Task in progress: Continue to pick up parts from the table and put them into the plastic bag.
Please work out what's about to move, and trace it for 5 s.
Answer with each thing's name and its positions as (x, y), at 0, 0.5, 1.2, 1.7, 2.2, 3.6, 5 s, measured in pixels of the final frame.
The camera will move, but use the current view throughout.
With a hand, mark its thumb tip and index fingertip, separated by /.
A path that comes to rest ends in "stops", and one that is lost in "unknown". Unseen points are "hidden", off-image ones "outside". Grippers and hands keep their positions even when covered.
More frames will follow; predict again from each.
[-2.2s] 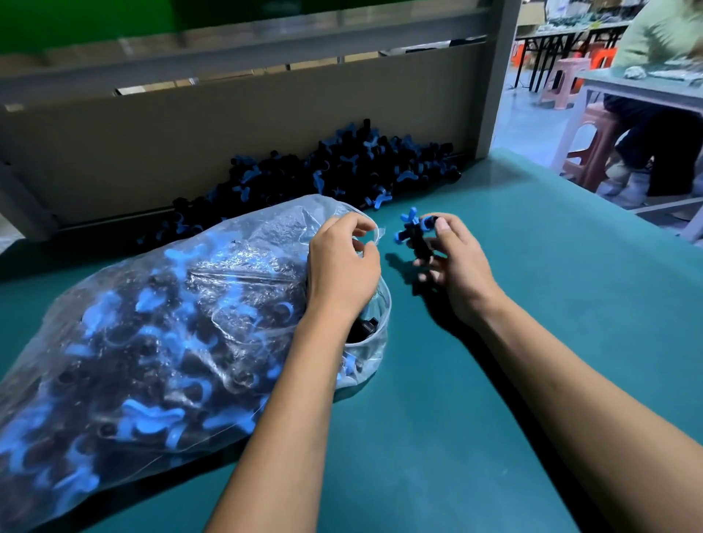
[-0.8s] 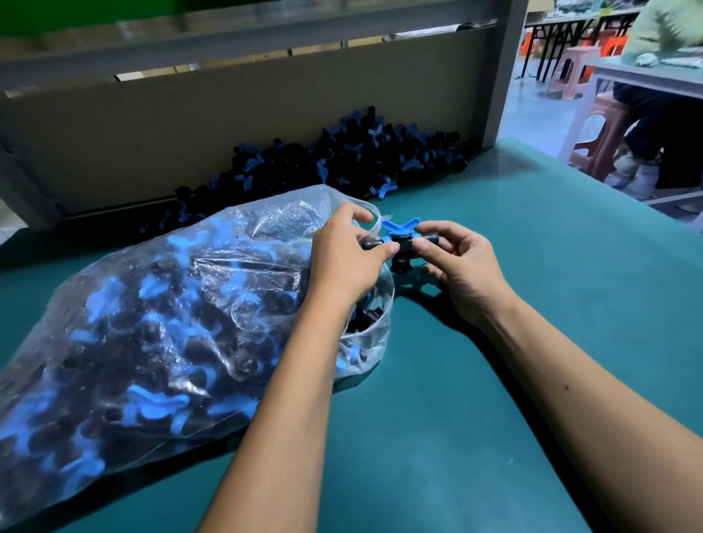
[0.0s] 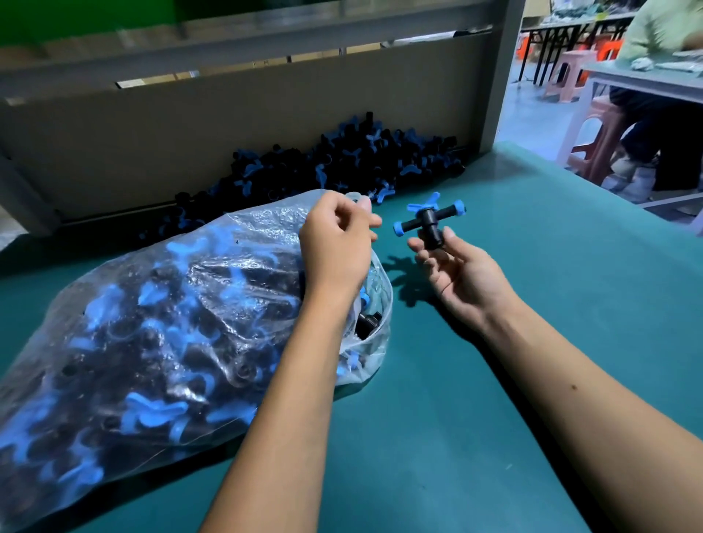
black and blue plastic valve: hidden hidden hidden hidden (397, 228) (407, 243) (429, 217)
left hand: (359, 202)/(359, 226) (363, 182)/(366, 167) (382, 217)/(390, 210) (363, 248)/(365, 251) (363, 248)/(367, 251) (395, 242)/(392, 239) (384, 197)/(389, 214)
right hand: (438, 234)/(421, 238) (336, 257)/(343, 258) (351, 254)/(341, 240) (385, 226)/(362, 187) (398, 242)/(398, 229) (423, 249)/(414, 232) (442, 231)/(420, 235)

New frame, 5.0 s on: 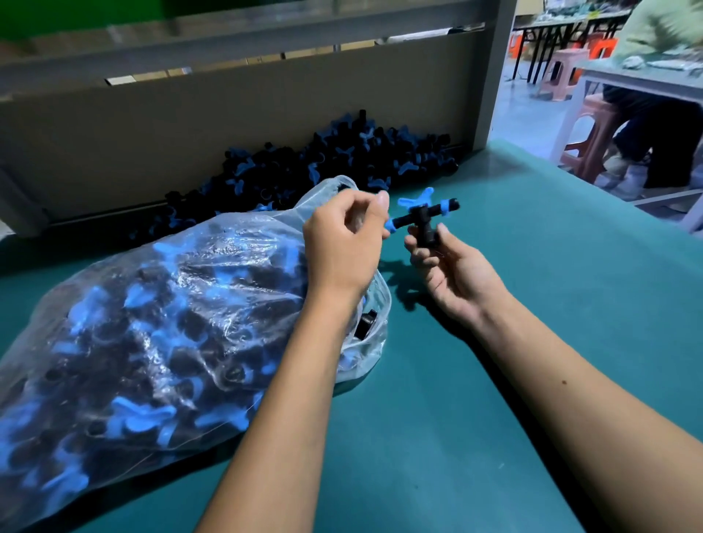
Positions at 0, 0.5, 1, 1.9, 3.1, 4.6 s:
clear plastic bag of parts: (181, 346) (153, 351) (159, 346) (188, 348) stops
black and blue plastic valve: (379, 185) hidden hidden hidden (398, 244) (422, 211)
left hand: (376, 196)/(381, 213) (375, 148)/(389, 139) (393, 185)/(403, 191) (368, 237)/(368, 237) (392, 239)/(382, 233) (367, 191)/(376, 216)
right hand: (435, 229)/(413, 234) (349, 259)/(349, 262) (339, 270)/(338, 259) (382, 211)/(369, 178) (416, 231)/(416, 244) (434, 223)/(410, 231)

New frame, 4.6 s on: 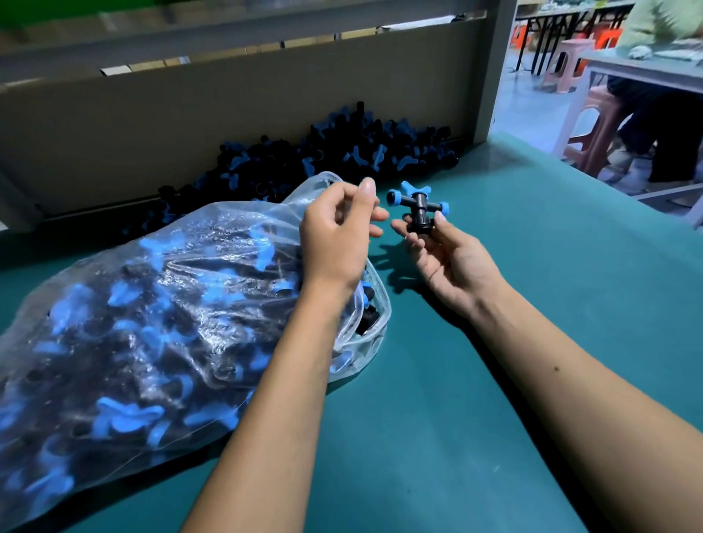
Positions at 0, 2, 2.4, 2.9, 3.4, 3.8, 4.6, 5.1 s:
clear plastic bag of parts: (176, 343) (159, 346) (171, 346) (178, 344) stops
black and blue plastic valve: hidden (370, 227) (427, 227) (408, 252) (398, 239) (401, 234) (403, 215) hidden
black and blue plastic valve: hidden (342, 211) (388, 230) stops
left hand: (361, 185)/(371, 211) (330, 212)/(327, 218) (320, 210)/(341, 177) (413, 238)/(391, 229) (387, 244)/(379, 242) (384, 242)/(378, 235) (412, 236)/(377, 222) (344, 199)/(358, 176)
right hand: (432, 219)/(407, 226) (361, 242)/(360, 227) (422, 219)/(414, 217) (412, 224)/(405, 232) (417, 235)/(413, 226) (425, 228)/(435, 216) (416, 227)/(410, 235) (370, 263)/(370, 246)

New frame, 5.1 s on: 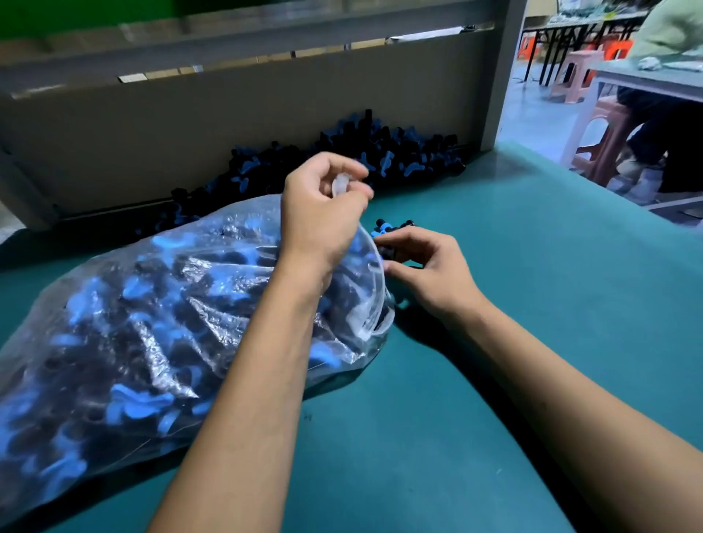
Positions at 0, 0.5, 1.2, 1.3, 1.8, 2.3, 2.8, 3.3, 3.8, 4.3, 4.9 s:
clear plastic bag of parts: (187, 341) (164, 340) (185, 337) (184, 336) (187, 335) (187, 335) (187, 335) (187, 333) (171, 341) (171, 336) (188, 332)
black and blue plastic valve: (390, 230) (390, 230) (404, 254) (408, 257) (411, 235) (416, 227) (409, 225) (447, 203) hidden hidden hidden
left hand: (351, 202)/(365, 179) (375, 206)/(392, 186) (378, 250)/(383, 231) (375, 248)/(378, 220) (409, 236)/(396, 237) (390, 223)/(386, 232) (390, 214)/(378, 229) (363, 179)/(367, 200) (373, 153)/(378, 153) (394, 199)/(392, 201) (385, 227)/(378, 224)
right hand: (375, 266)/(376, 249) (347, 287)/(341, 278) (415, 264)/(413, 255) (427, 253)/(414, 245) (432, 229)/(422, 228) (436, 227)/(436, 226) (428, 223)/(437, 230) (449, 224)/(432, 224) (337, 282)/(338, 276) (336, 288)/(336, 285) (410, 210)/(414, 183)

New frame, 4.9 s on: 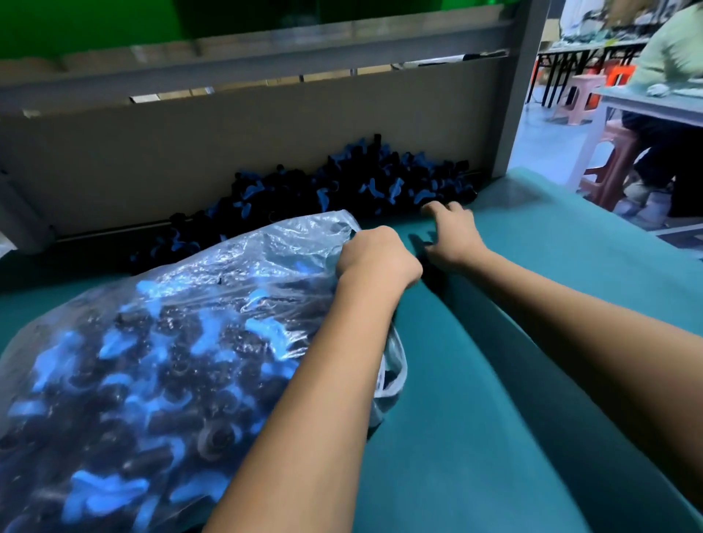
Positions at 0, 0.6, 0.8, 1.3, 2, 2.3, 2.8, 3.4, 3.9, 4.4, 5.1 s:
clear plastic bag of parts: (176, 385) (199, 360) (194, 367) (177, 385) (177, 394) (177, 394) (177, 394) (177, 396) (144, 414) (164, 396) (174, 390)
black and blue plastic valve: hidden hidden hidden (441, 271) (425, 294) (438, 274) (437, 274) (433, 257) hidden hidden hidden
black and blue plastic valve: hidden hidden hidden (458, 246) (466, 267) (466, 267) (466, 267) (466, 267) (466, 267) (466, 267) (448, 273)
left hand: (397, 266)/(390, 263) (402, 255)/(388, 244) (404, 257)/(392, 252) (422, 278)/(410, 269) (419, 296)/(408, 284) (406, 279)/(400, 275) (410, 274)/(407, 281) (394, 199)/(392, 238) (372, 156)/(369, 177) (399, 232)/(396, 244) (406, 260)/(398, 261)
right hand: (421, 241)/(426, 212) (389, 227)/(367, 182) (388, 233)/(376, 213) (458, 268)/(459, 230) (439, 296)/(437, 283) (467, 269)/(459, 265) (466, 267)/(467, 269) (453, 271)/(434, 276) (326, 308)/(339, 308) (353, 295)/(357, 297) (466, 274)/(478, 275)

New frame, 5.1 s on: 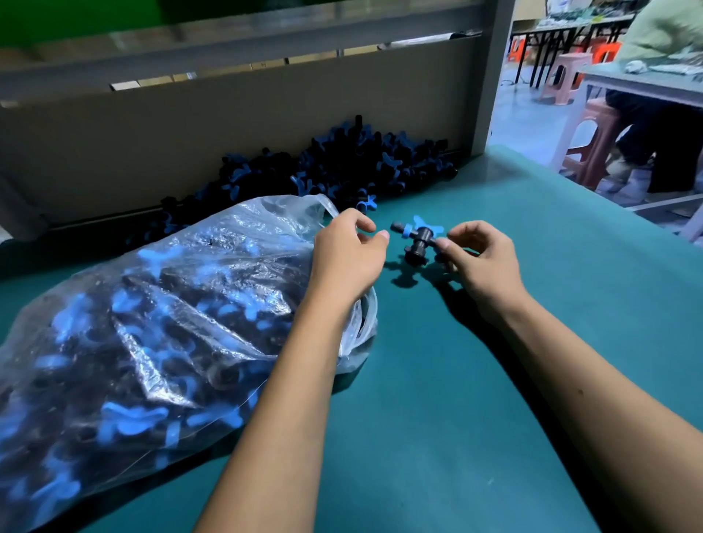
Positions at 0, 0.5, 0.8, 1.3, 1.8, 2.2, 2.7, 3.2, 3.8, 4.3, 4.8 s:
clear plastic bag of parts: (176, 346) (181, 348) (181, 348) (181, 348) (181, 348) (177, 345) (156, 354) (158, 358) (167, 354) (167, 354) (173, 350)
black and blue plastic valve: (420, 238) (420, 251) (414, 255) (413, 255) (409, 228) (415, 221) (383, 248) (340, 284) hidden hidden hidden
black and blue plastic valve: (366, 202) (366, 202) (366, 202) (366, 202) (366, 202) (366, 202) (366, 202) (366, 202) (376, 223) (385, 243) (400, 247)
left hand: (382, 228)/(375, 230) (404, 248)/(400, 249) (412, 254)/(398, 251) (403, 256)/(393, 253) (399, 228)/(389, 241) (376, 187)/(380, 221) (247, 88)/(265, 137) (355, 223)/(350, 234) (374, 239)/(370, 244) (369, 232)/(364, 237) (382, 255)/(377, 257)
right hand: (438, 241)/(449, 242) (434, 247)/(434, 242) (423, 251)/(429, 244) (423, 253)/(425, 243) (390, 269)/(416, 250) (427, 243)/(412, 248) (342, 275)/(330, 254) (319, 301)/(305, 297) (353, 232)/(349, 208) (396, 248)/(405, 237) (415, 249)/(411, 239)

